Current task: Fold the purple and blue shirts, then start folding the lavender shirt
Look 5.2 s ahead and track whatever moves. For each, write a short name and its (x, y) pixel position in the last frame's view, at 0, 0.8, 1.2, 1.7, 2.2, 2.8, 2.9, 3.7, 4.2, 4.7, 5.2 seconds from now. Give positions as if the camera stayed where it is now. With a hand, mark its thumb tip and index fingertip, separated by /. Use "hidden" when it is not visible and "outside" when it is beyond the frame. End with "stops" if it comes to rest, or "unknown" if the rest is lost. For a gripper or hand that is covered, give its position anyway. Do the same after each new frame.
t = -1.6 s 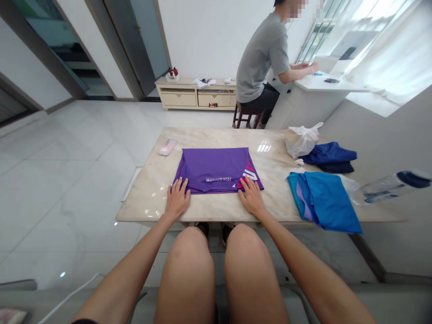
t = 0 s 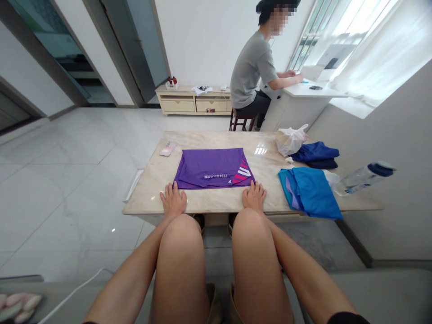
purple T-shirt: (213, 168) (213, 168) (214, 172) (217, 182) (217, 182) (222, 184) (224, 187) (200, 185) stops
left hand: (182, 191)/(174, 183) (181, 192)/(175, 184) (176, 192)/(174, 185) (192, 185)/(194, 182) (256, 193)/(250, 192) (261, 201)/(259, 201) (265, 207)/(263, 207) (204, 196)/(203, 199) (185, 192)/(184, 194) (191, 192)/(189, 195) (190, 191)/(190, 188)
right hand: (248, 190)/(252, 181) (248, 190)/(252, 182) (255, 189)/(253, 184) (268, 184)/(265, 190) (261, 171)/(259, 174) (258, 175)/(257, 178) (257, 174)/(259, 177) (225, 156)/(225, 158) (205, 158)/(206, 163) stops

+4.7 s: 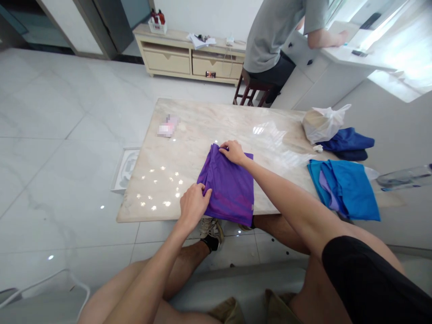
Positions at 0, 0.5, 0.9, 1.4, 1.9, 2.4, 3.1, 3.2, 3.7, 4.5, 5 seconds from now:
purple T-shirt: (228, 185) (228, 186) (227, 185) (225, 188) (226, 190) (224, 188) (224, 186) (222, 187) (223, 191) (217, 193) (218, 194)
left hand: (209, 189)/(206, 192) (211, 189)/(209, 185) (207, 188)/(207, 176) (203, 191)/(196, 190) (200, 197)/(196, 199) (196, 194)/(192, 197) (191, 194)/(187, 199) (187, 196)/(181, 202) (198, 191)/(196, 184) (189, 185)/(187, 179) (206, 187)/(196, 192)
right hand: (220, 149)/(219, 149) (221, 146)/(219, 147) (235, 151)/(229, 147) (216, 149)/(217, 147) (218, 150)/(217, 152) (222, 145)/(222, 146) (249, 154)/(248, 154) (241, 156)/(239, 152) (205, 164)/(209, 150) (241, 187)/(241, 186) (232, 193)/(240, 199)

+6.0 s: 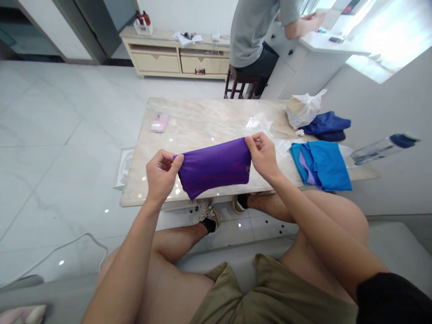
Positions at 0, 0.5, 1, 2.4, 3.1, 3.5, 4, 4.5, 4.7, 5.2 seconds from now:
purple T-shirt: (214, 167) (217, 177) (216, 179) (216, 179) (216, 180) (216, 179) (218, 178) (253, 164) (296, 158) (342, 123)
left hand: (185, 155)/(173, 163) (199, 168)/(197, 161) (192, 181)/(190, 184) (192, 170)/(194, 174) (192, 171)/(194, 175) (192, 171)/(194, 175) (191, 168)/(193, 172) (229, 151)/(228, 157) (255, 141)/(251, 146) (314, 129)/(304, 136)
right hand: (246, 136)/(248, 144) (229, 157)/(224, 152) (235, 165)/(232, 157) (221, 170)/(216, 161) (222, 170)/(216, 161) (222, 169)/(217, 161) (227, 168)/(225, 163) (265, 156)/(260, 152) (300, 147)/(291, 138) (379, 120)/(380, 112)

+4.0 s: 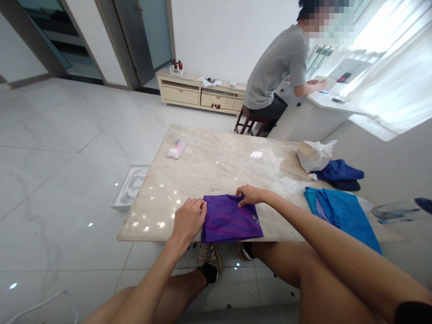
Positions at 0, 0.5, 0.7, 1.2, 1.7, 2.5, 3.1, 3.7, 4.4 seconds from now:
purple T-shirt: (230, 218) (272, 209) (323, 213) (367, 180) (357, 217) (350, 216) (350, 210) (261, 180) (252, 203)
left hand: (204, 203)/(205, 207) (251, 195)/(249, 201) (285, 193)/(277, 195) (347, 189)/(334, 193) (345, 195)/(333, 198) (327, 192)/(316, 196) (307, 188)/(299, 194) (270, 166)/(258, 172) (265, 185)/(254, 188)
right hand: (239, 206)/(237, 199) (286, 203)/(279, 197) (328, 202)/(315, 189) (409, 185)/(407, 176) (390, 217)/(381, 202) (363, 213)/(353, 206) (363, 201)/(360, 200) (274, 165)/(265, 176) (267, 159)/(259, 174)

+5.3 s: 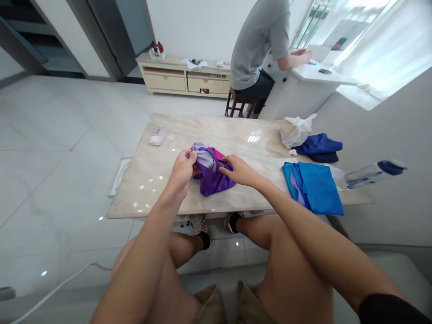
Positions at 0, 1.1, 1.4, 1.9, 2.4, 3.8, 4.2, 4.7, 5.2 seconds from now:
purple T-shirt: (213, 172) (215, 185) (215, 184) (216, 187) (217, 193) (217, 195) (210, 193) (213, 200) (213, 203)
left hand: (197, 150)/(195, 154) (202, 198)/(206, 192) (208, 204)/(205, 207) (206, 195)/(209, 182) (201, 199)/(199, 196) (176, 172)/(176, 173) (134, 176)/(132, 175) (182, 194)/(180, 187) (171, 195)/(167, 194)
right hand: (219, 167)/(219, 161) (243, 171)/(243, 167) (233, 174)/(223, 170) (238, 184)/(233, 180) (236, 182)/(237, 182) (246, 179)/(246, 178) (255, 174)/(253, 173) (246, 187)/(245, 181) (252, 187)/(250, 184)

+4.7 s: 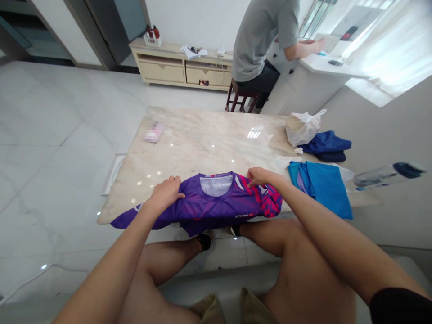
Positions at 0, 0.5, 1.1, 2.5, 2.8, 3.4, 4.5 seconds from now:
purple T-shirt: (215, 202) (216, 206) (218, 189) (217, 198) (215, 191) (216, 182) (218, 182)
left hand: (182, 196)/(179, 188) (170, 198)/(166, 196) (174, 160)/(173, 158) (171, 180)/(167, 168) (173, 174)/(169, 160) (175, 155)/(169, 145) (195, 201)/(192, 182)
right hand: (250, 188)/(249, 182) (257, 188)/(254, 185) (265, 158)/(263, 154) (242, 178)/(244, 167) (240, 172)/(241, 161) (234, 156)/(237, 147) (252, 182)/(248, 175)

